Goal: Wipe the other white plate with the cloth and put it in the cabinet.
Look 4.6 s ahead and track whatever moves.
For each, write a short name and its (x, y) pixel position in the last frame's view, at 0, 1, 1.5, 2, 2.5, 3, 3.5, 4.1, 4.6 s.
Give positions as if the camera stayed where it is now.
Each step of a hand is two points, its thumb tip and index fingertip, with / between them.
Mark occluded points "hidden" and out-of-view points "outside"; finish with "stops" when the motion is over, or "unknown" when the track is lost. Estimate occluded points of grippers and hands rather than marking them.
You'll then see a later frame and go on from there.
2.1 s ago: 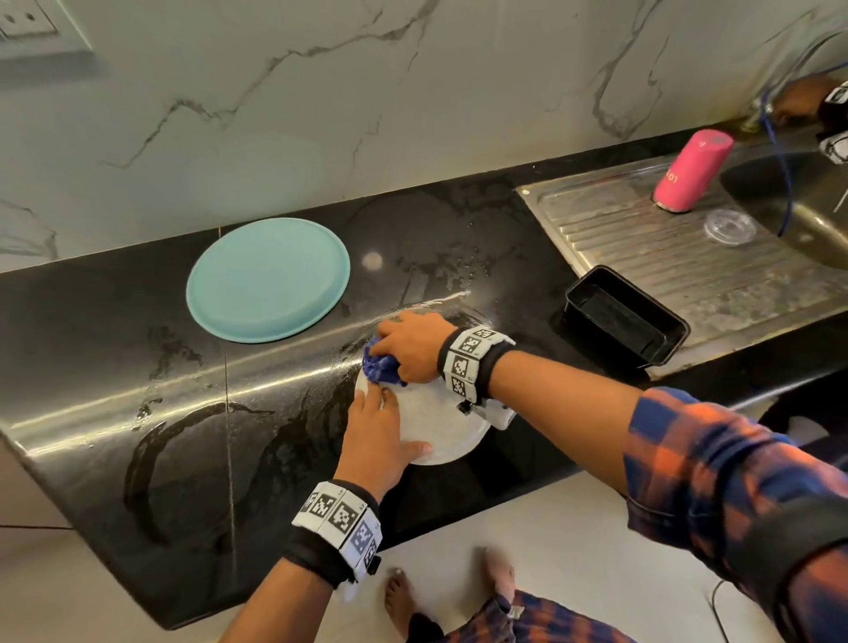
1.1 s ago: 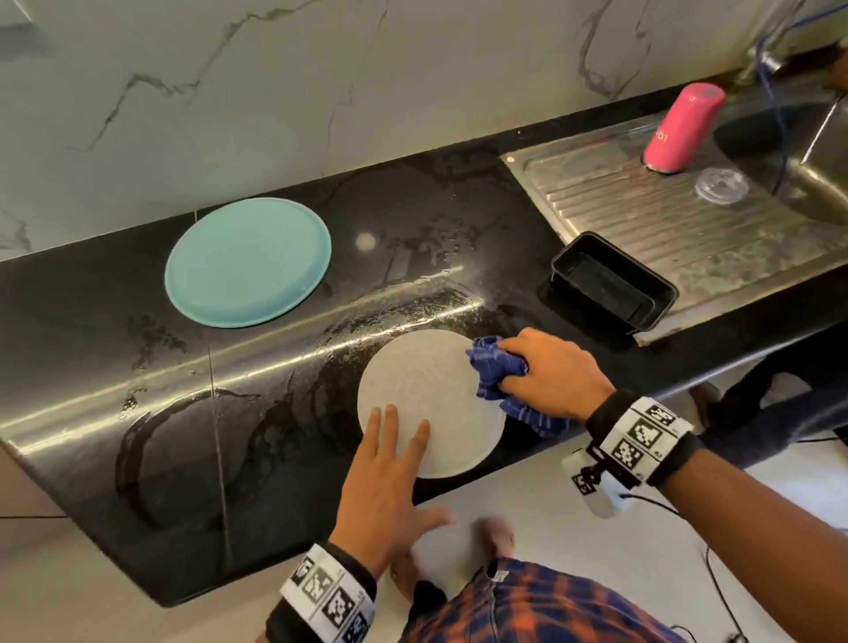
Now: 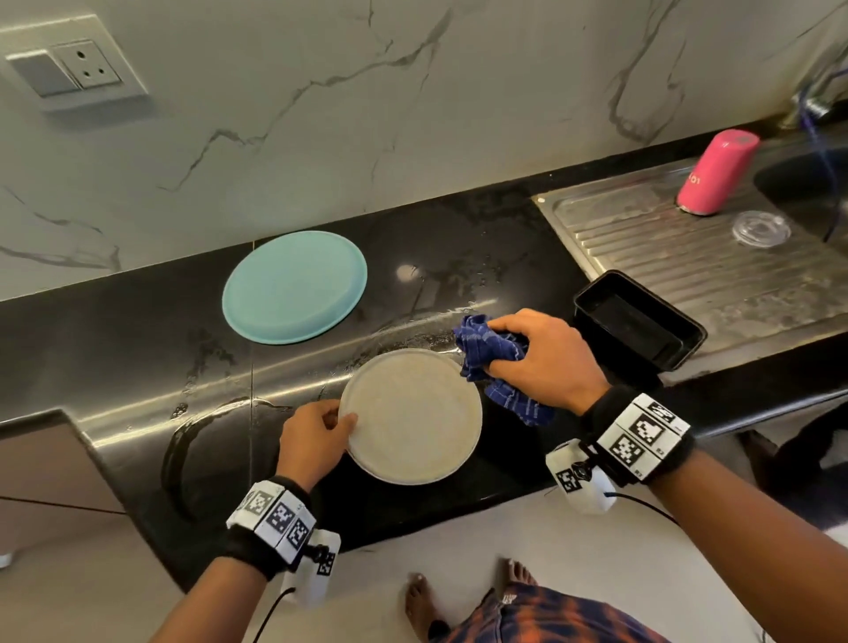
white speckled plate: (411, 416) (408, 413) (417, 416) (415, 423) (418, 415) (425, 419) (420, 388) (421, 411) (423, 406)
blue checked cloth: (496, 363) (383, 367) (435, 386) (425, 386) (367, 425) (397, 434) (425, 405) (437, 411) (410, 384)
left hand: (355, 416)/(356, 412) (390, 449)/(361, 417) (392, 450)/(364, 409) (383, 462)/(356, 404) (378, 468)/(358, 432) (383, 462)/(359, 421) (389, 451)/(365, 423) (386, 451)/(374, 378) (395, 451)/(374, 377)
right hand: (486, 366)/(483, 329) (389, 384)/(395, 368) (435, 396)/(446, 381) (423, 388)/(427, 375) (368, 435)/(373, 421) (394, 444)/(388, 432) (438, 413)/(417, 404) (461, 400)/(423, 408) (419, 399)/(409, 379)

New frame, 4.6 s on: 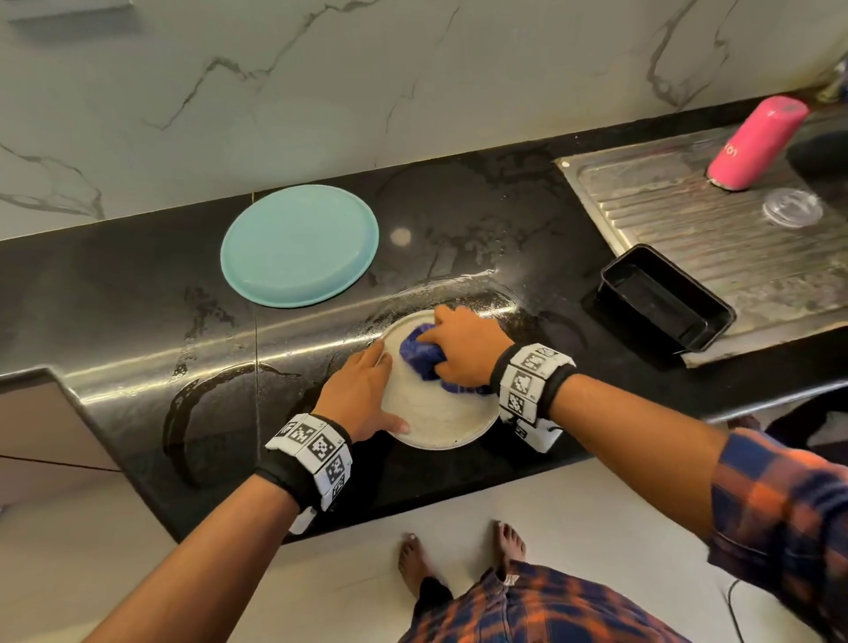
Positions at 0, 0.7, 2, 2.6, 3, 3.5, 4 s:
blue checked cloth: (427, 355) (440, 414) (410, 349) (457, 454) (488, 379) (423, 348) (389, 368)
left hand: (411, 424)/(388, 347) (416, 429)/(389, 346) (423, 429)/(398, 349) (423, 431)/(393, 350) (422, 430)/(397, 350) (404, 413)/(375, 346) (371, 399)/(368, 384)
right hand: (437, 372)/(425, 350) (457, 421)/(423, 407) (418, 351)/(417, 342) (443, 436)/(457, 422) (482, 370)/(498, 358) (424, 343)/(429, 337) (391, 367)/(394, 361)

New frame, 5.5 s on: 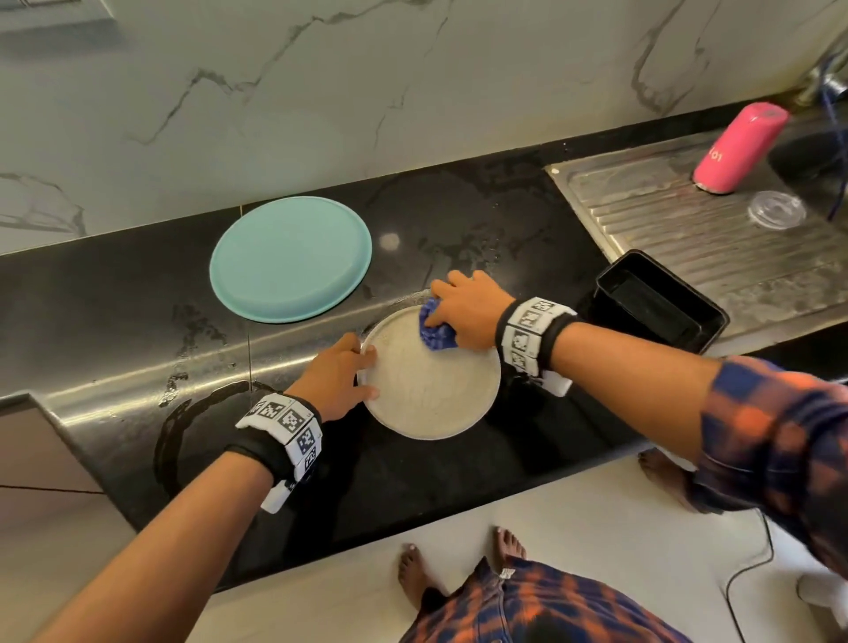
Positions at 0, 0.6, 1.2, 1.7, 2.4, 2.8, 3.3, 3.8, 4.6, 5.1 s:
white speckled plate: (428, 371) (431, 373) (435, 374) (437, 368) (428, 368) (428, 370) (435, 367) (382, 158) hidden hidden
blue checked cloth: (436, 327) (451, 380) (459, 369) (510, 315) (665, 305) (673, 308) stops
left hand: (378, 389)/(375, 350) (383, 389)/(377, 352) (388, 389)/(379, 354) (391, 392)/(382, 352) (391, 376)/(373, 331) (377, 385)/(358, 342) (382, 363)/(388, 347) (217, 193)/(260, 129) unknown
right hand: (449, 334)/(423, 321) (459, 395)/(457, 376) (457, 370)/(469, 359) (495, 310)/(504, 302) (638, 295)/(636, 266) (548, 311)/(545, 295) (497, 329)/(493, 313) (565, 32)/(537, 131) unknown

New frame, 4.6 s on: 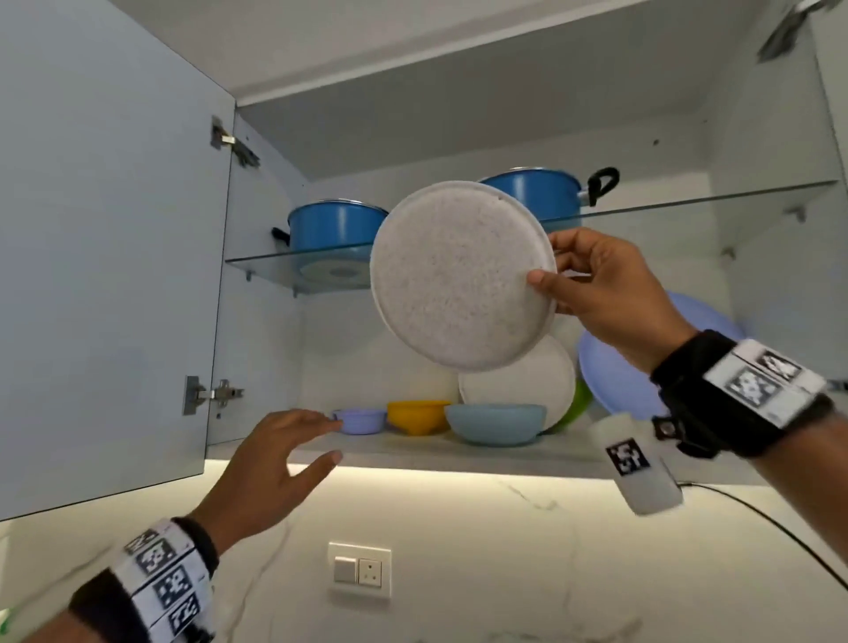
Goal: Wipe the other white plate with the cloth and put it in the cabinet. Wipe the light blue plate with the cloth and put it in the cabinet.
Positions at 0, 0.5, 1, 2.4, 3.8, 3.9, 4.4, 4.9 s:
white speckled plate: (462, 276) (418, 326) (408, 346) (418, 379) (411, 383) (411, 383) (411, 383) hidden
yellow bowl: (417, 416) (417, 416) (417, 410) (399, 410) (409, 421) (409, 421) (409, 421) hidden
left hand: (339, 458)/(344, 428) (377, 422)/(375, 409) (404, 412)/(414, 387) (379, 421)/(393, 403) (397, 442)/(409, 419) (407, 463)/(417, 442) outside outside
right hand: (531, 273)/(530, 253) (446, 309)/(446, 301) (426, 320)/(425, 309) (428, 344)/(425, 339) (412, 350)/(416, 345) (416, 367)/(420, 360) outside outside

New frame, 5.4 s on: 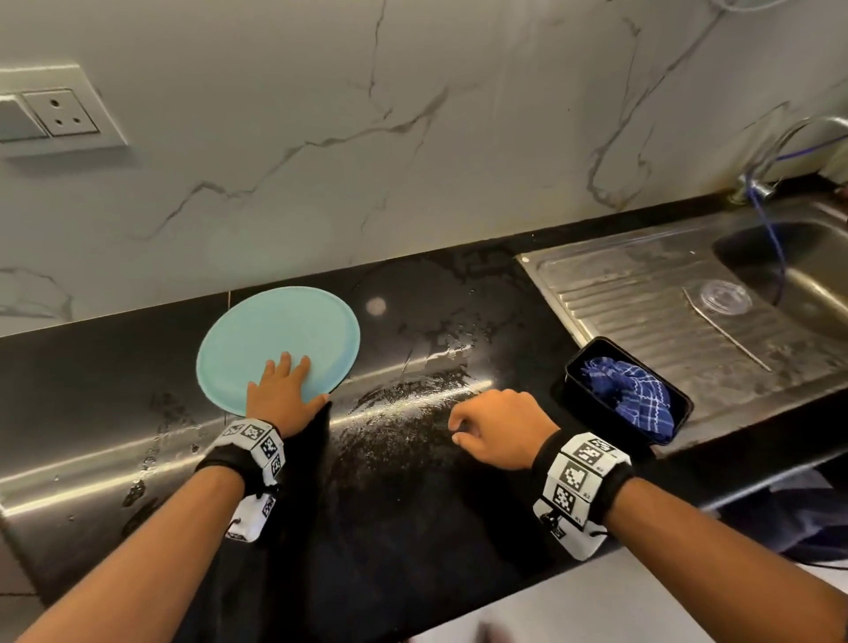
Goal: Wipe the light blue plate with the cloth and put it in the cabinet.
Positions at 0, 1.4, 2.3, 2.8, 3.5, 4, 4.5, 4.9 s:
blue checked cloth: (631, 394) (606, 366) (414, 374) (434, 403) (428, 380) (433, 424) (335, 397) (461, 400)
light blue plate: (278, 350) (431, 443) (411, 442) (405, 440) (408, 442) (410, 441) (412, 440) (416, 436)
left hand: (328, 395)/(306, 357) (405, 494)/(367, 421) (402, 498)/(358, 419) (402, 498)/(359, 419) (404, 495)/(329, 423) stops
right hand: (453, 430)/(451, 423) (602, 365)/(592, 331) (436, 390)/(407, 363) (453, 423)/(426, 399) (444, 395)/(422, 368) (458, 444)/(422, 418) (345, 403)/(329, 390) (463, 403)/(464, 382)

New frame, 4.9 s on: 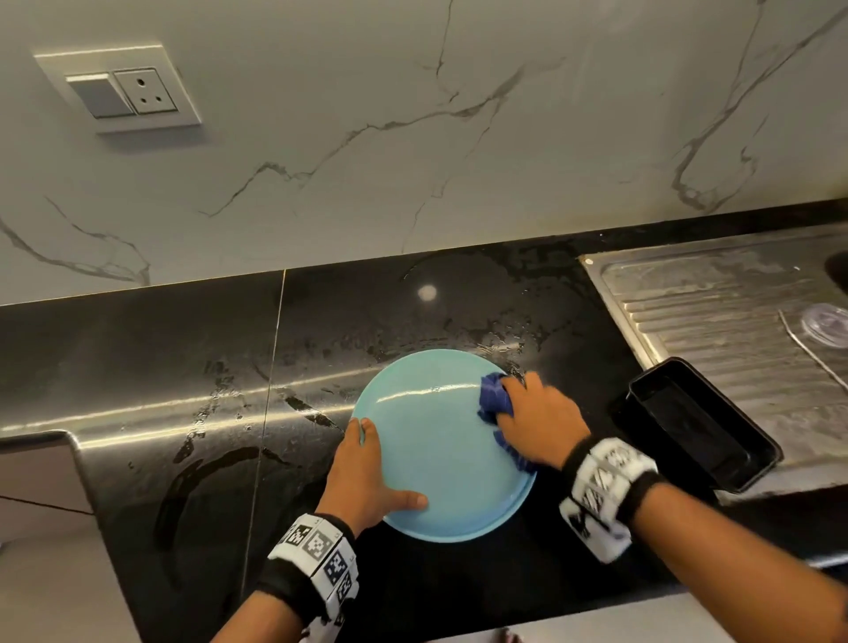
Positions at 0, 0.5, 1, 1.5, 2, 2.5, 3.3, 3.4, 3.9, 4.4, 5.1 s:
blue checked cloth: (498, 408) (498, 419) (374, 381) (358, 396) (367, 439) (357, 431) (364, 487) (358, 484) (504, 482) (461, 489) (493, 462)
left hand: (432, 495)/(359, 414) (427, 497)/(361, 412) (431, 497)/(361, 413) (368, 472)/(359, 435) (403, 380)/(413, 367) (406, 382)/(423, 383) (389, 429)/(423, 384) stops
right hand: (501, 411)/(505, 389) (507, 436)/(507, 408) (380, 394)/(379, 377) (367, 409)/(357, 384) (381, 470)/(363, 428) (368, 451)/(360, 427) (388, 523)/(366, 502) (368, 519)/(354, 499) (541, 513)/(493, 490) (485, 525)/(448, 488) (494, 488)/(488, 446)

